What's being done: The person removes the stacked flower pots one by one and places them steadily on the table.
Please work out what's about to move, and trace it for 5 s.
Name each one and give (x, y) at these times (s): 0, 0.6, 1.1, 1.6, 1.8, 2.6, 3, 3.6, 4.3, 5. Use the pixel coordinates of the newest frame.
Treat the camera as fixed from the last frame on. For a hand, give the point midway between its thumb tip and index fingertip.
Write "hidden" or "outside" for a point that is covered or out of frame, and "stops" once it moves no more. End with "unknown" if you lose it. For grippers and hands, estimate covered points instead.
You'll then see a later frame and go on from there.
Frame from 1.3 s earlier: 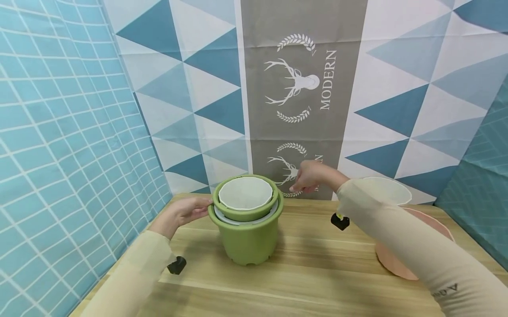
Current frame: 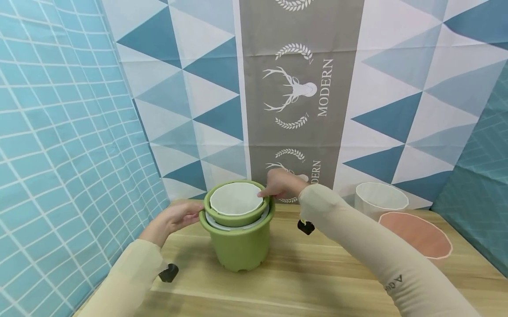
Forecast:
small white faceted flower pot: (237, 199) (229, 200) (229, 199) (230, 199) (230, 200) (232, 199) (234, 199) (235, 193) (235, 190) (237, 185)
right hand: (261, 196) (247, 197) (249, 195) (250, 193) (249, 191) (249, 190) (253, 190) stops

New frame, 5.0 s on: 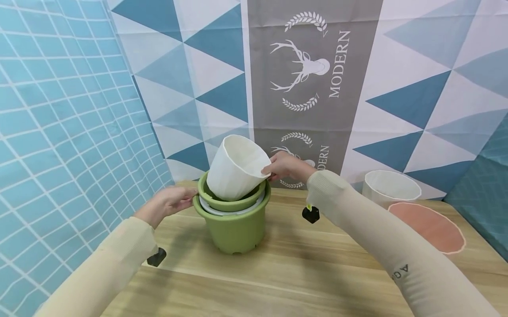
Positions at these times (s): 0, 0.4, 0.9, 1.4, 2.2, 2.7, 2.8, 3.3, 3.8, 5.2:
small white faceted flower pot: (238, 169) (239, 166) (239, 165) (242, 161) (243, 161) (247, 159) (248, 159) (255, 162) (255, 160) (266, 163)
right hand: (259, 175) (259, 174) (259, 173) (260, 174) (261, 173) (264, 173) (265, 174) (271, 173) (271, 172) (278, 177)

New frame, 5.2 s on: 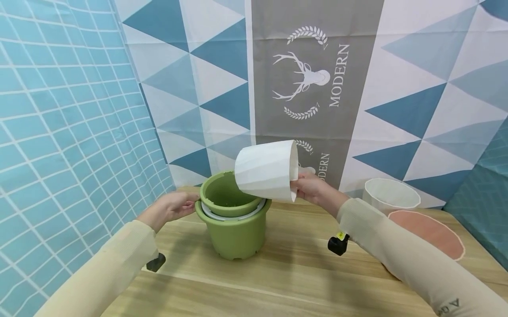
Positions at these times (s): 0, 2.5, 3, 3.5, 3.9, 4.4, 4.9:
small white faceted flower pot: (268, 170) hidden hidden hidden (297, 206) (302, 208) (309, 217)

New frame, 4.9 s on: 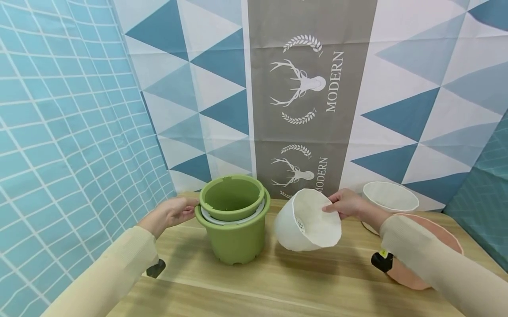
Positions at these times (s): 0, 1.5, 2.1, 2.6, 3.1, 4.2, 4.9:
small white faceted flower pot: (308, 221) (317, 208) (321, 205) (328, 202) stops
right hand: (319, 213) (332, 201) (338, 199) (345, 198) stops

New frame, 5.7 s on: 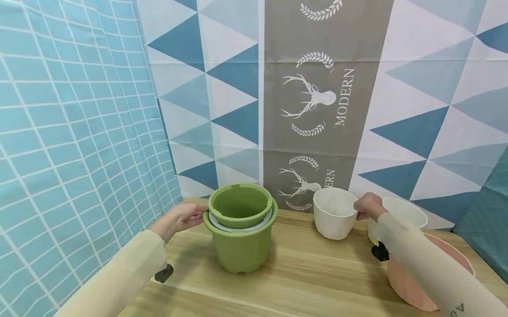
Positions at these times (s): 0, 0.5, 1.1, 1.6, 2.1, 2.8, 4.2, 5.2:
right hand: (357, 213) (357, 216) (357, 212) (350, 211) (336, 211) (318, 211) (294, 209) (273, 207)

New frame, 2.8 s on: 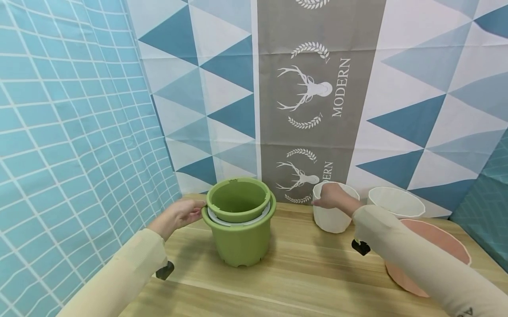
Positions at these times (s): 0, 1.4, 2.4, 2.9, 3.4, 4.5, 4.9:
right hand: (316, 203) (292, 202) (271, 201) (262, 197) stops

